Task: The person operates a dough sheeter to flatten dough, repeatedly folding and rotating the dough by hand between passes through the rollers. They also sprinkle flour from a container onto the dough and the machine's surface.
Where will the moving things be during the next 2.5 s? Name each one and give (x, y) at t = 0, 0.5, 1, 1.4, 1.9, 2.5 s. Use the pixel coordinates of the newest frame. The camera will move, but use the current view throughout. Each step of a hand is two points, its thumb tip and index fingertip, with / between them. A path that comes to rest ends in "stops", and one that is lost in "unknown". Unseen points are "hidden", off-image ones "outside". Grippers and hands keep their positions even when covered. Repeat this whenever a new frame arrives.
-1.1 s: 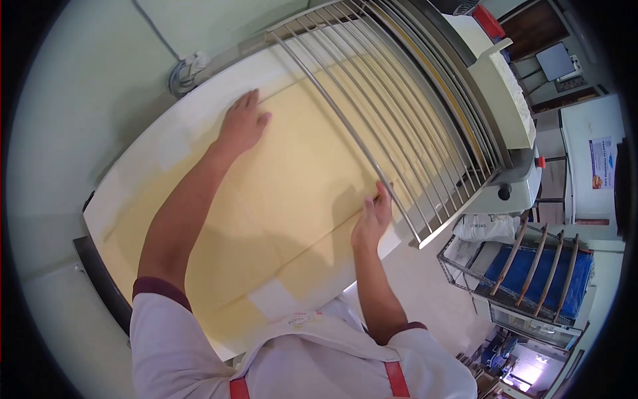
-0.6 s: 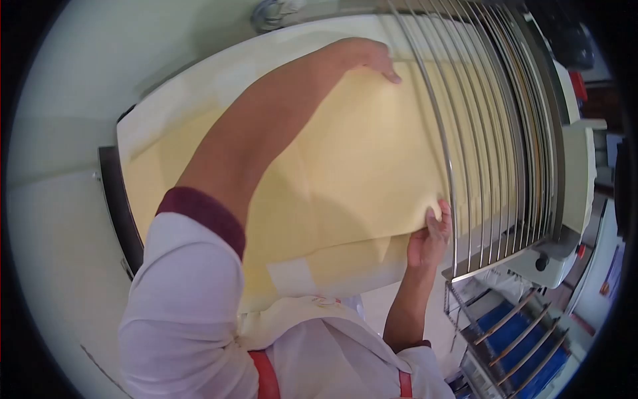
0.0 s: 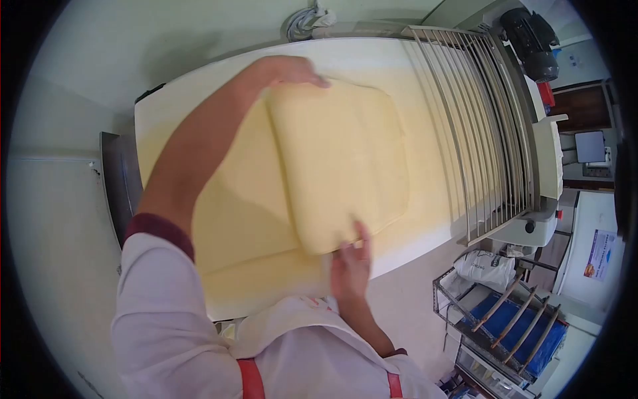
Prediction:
pale yellow dough sheet: (314, 170) (264, 181) (213, 193) (205, 201) (203, 204) (242, 185)
left hand: (327, 86)/(312, 88) (295, 100)/(287, 100) (143, 210)/(145, 187) (159, 206)/(145, 186) (181, 277)/(171, 250) (160, 213)/(161, 208)
right hand: (343, 242)/(353, 225) (310, 246)/(321, 234) (203, 228)/(197, 212) (138, 157)/(146, 144) (135, 160)/(136, 139) (340, 153)/(365, 128)

